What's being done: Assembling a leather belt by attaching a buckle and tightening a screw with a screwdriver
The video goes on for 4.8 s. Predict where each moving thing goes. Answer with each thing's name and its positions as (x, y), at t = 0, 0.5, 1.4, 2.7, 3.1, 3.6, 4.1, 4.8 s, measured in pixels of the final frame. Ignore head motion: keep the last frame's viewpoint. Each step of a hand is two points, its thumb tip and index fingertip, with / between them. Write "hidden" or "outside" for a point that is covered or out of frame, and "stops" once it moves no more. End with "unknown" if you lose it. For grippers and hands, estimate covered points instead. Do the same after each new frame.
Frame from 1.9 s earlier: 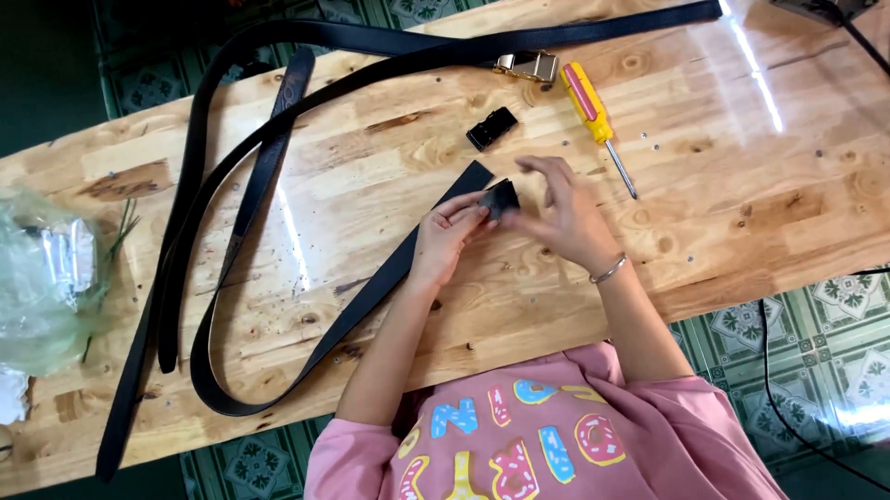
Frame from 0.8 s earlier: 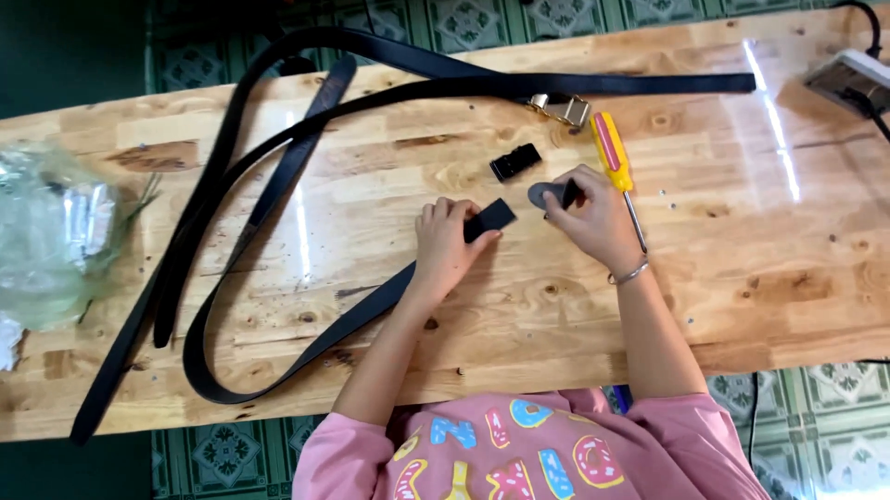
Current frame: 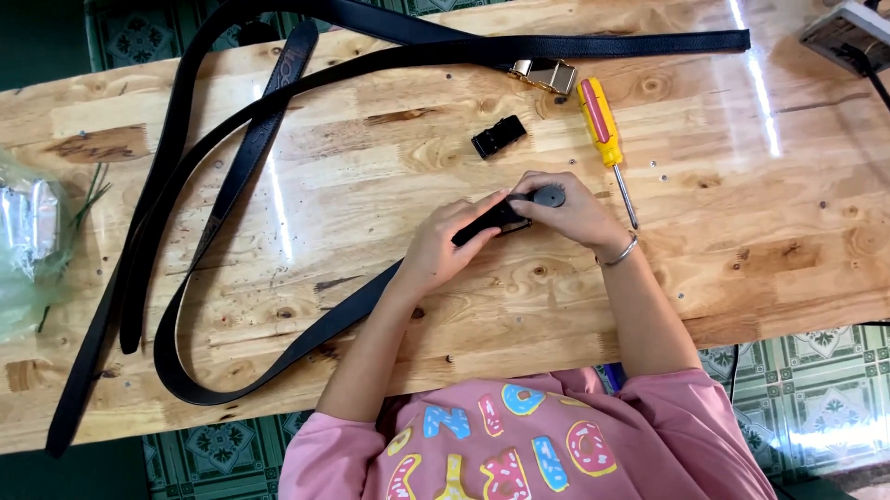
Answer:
dark metal belt buckle with leather tab: (534, 203) (538, 209) (528, 210) (525, 215) (562, 229) (551, 214) stops
left hand: (501, 231)/(506, 190) (505, 221)/(505, 200) (500, 222)/(502, 215) (505, 229)/(507, 220) (514, 247)/(515, 232) (516, 246)/(514, 233) (514, 241)/(516, 227) (510, 241)/(514, 229)
right hand: (513, 208)/(511, 206) (513, 224)/(511, 211) (513, 213)/(510, 196) (516, 220)/(518, 204) (534, 237)/(549, 231) (532, 222)/(538, 213) (527, 231)/(534, 213) (522, 234)/(525, 198)

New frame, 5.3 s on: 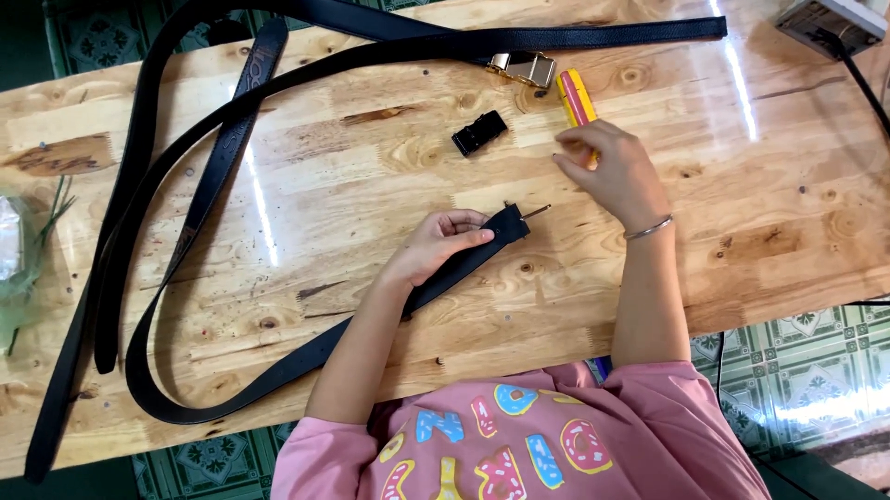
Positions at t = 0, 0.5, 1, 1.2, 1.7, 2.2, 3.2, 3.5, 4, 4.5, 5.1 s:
black leather belt strap with embossed tip: (145, 394) (142, 399) (134, 395) (131, 397) (130, 402) (136, 393) (133, 398) (133, 401) stops
dark metal belt buckle with leather tab: (517, 218) (515, 217) (501, 217) (499, 217) (508, 220) (497, 210) (499, 218) (498, 222) stops
right hand: (558, 160)/(558, 142) (528, 175)/(532, 165) (504, 232)/(498, 222) (504, 235)/(502, 223) (495, 238)/(487, 230) (488, 311)/(488, 282) (497, 235)/(489, 233) (494, 239)/(488, 237) (490, 244)/(486, 240) (496, 240)/(494, 232) (492, 241)/(493, 227)

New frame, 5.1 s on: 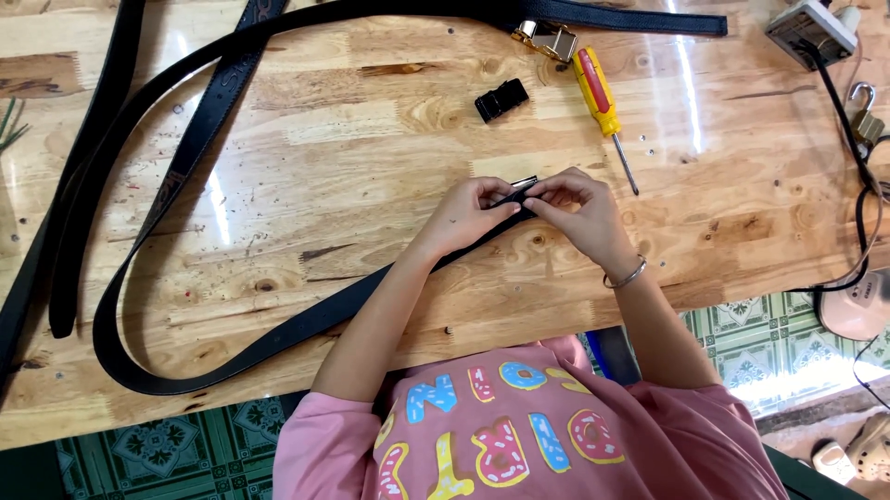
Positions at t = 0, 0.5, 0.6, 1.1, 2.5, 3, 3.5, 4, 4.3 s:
black leather belt strap with embossed tip: (117, 364) (120, 363) (118, 364) (121, 370) (151, 324) (145, 336) (146, 319) (148, 311) (154, 300)
dark metal belt buckle with leather tab: (526, 187) (530, 187) (531, 186) (521, 165) (511, 113) stops
small silver screw: hidden (521, 201) (518, 200) hidden hidden hidden hidden (502, 131) (504, 131)
left hand: (516, 207)/(519, 194) (513, 206)/(520, 203) (515, 204)/(521, 202) (508, 182)/(508, 177) (497, 134)/(507, 119) (494, 137)/(505, 127) stops
right hand: (526, 204)/(529, 190) (531, 204)/(528, 199) (533, 203)/(529, 200) (509, 179)/(518, 167) (508, 138)/(495, 126) (502, 141)/(506, 128) (502, 136)/(506, 129) (502, 137)/(520, 127) (503, 139)/(529, 135)

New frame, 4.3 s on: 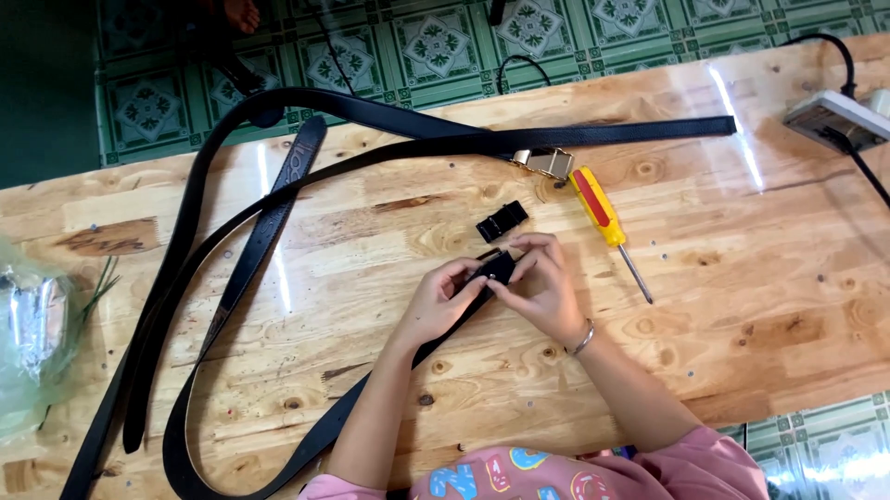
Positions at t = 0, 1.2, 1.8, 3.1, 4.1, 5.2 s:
black leather belt strap with embossed tip: (179, 472) (181, 470) (186, 477) (188, 481) outside outside
dark metal belt buckle with leather tab: (499, 262) (498, 259) (505, 269) stops
yellow and red screwdriver: (609, 226) (609, 226) (603, 224) (593, 293) (523, 275) (532, 277)
right hand: (492, 282)/(516, 278) (495, 277)/(486, 270) (581, 227)/(612, 207) (596, 315)/(594, 276) (513, 291)/(510, 269) (539, 311)/(509, 265)

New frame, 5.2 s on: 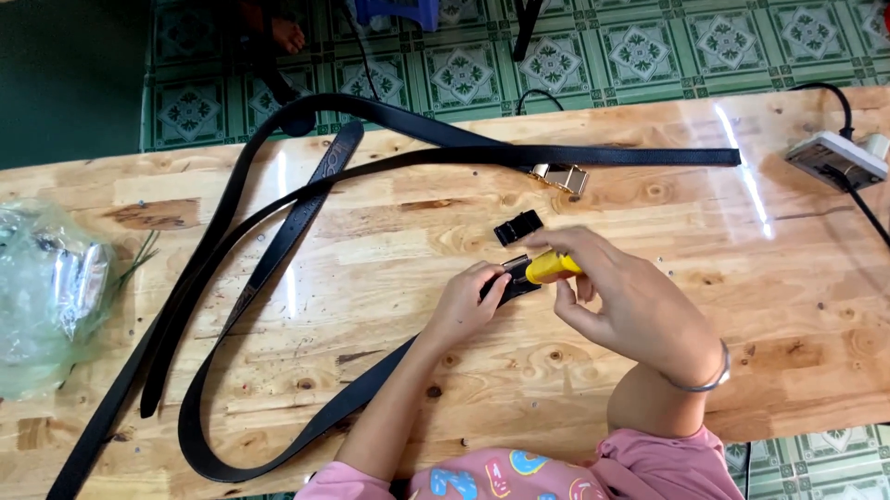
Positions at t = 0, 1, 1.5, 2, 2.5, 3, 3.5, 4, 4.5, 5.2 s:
black leather belt strap with embossed tip: (196, 453) (195, 449) (200, 434) (206, 433) stops
yellow and red screwdriver: (548, 267) (538, 271) (565, 252) (560, 255) (558, 260) (560, 257) (556, 276) (561, 268) (544, 291) (562, 252)
right hand: (555, 287)/(532, 242) (528, 285)/(525, 245) (545, 269)/(569, 233) (539, 275)/(558, 234) (536, 279)/(554, 239) (538, 277)/(557, 234) (538, 301)/(546, 256) (541, 291)/(550, 246) (522, 306)/(510, 288) (550, 268)/(544, 219)

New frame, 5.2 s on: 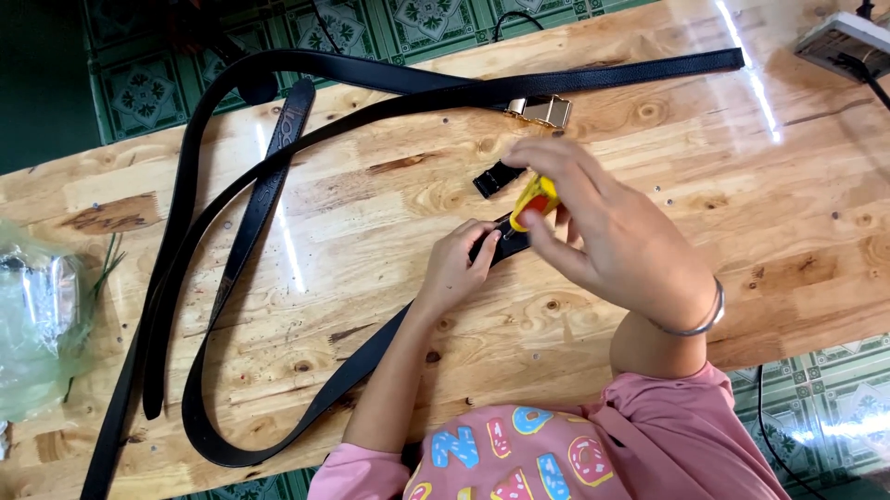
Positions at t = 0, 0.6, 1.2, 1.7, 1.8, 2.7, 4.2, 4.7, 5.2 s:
dark metal belt buckle with leather tab: (513, 236) (517, 237) (512, 229) (509, 228) (509, 229) (510, 226) (509, 224) (507, 216) (509, 224)
yellow and red screwdriver: (533, 203) (535, 207) (540, 208) (529, 218) (530, 215) (550, 213) (544, 218) (545, 232) (546, 238)
right hand: (524, 221)/(511, 165) (506, 218)/(510, 166) (539, 228)/(523, 150) (523, 230)/(506, 182) (516, 230)/(500, 193) (549, 231)/(543, 183) (543, 236)/(531, 197) (544, 258)/(492, 243) (559, 256)/(540, 219)

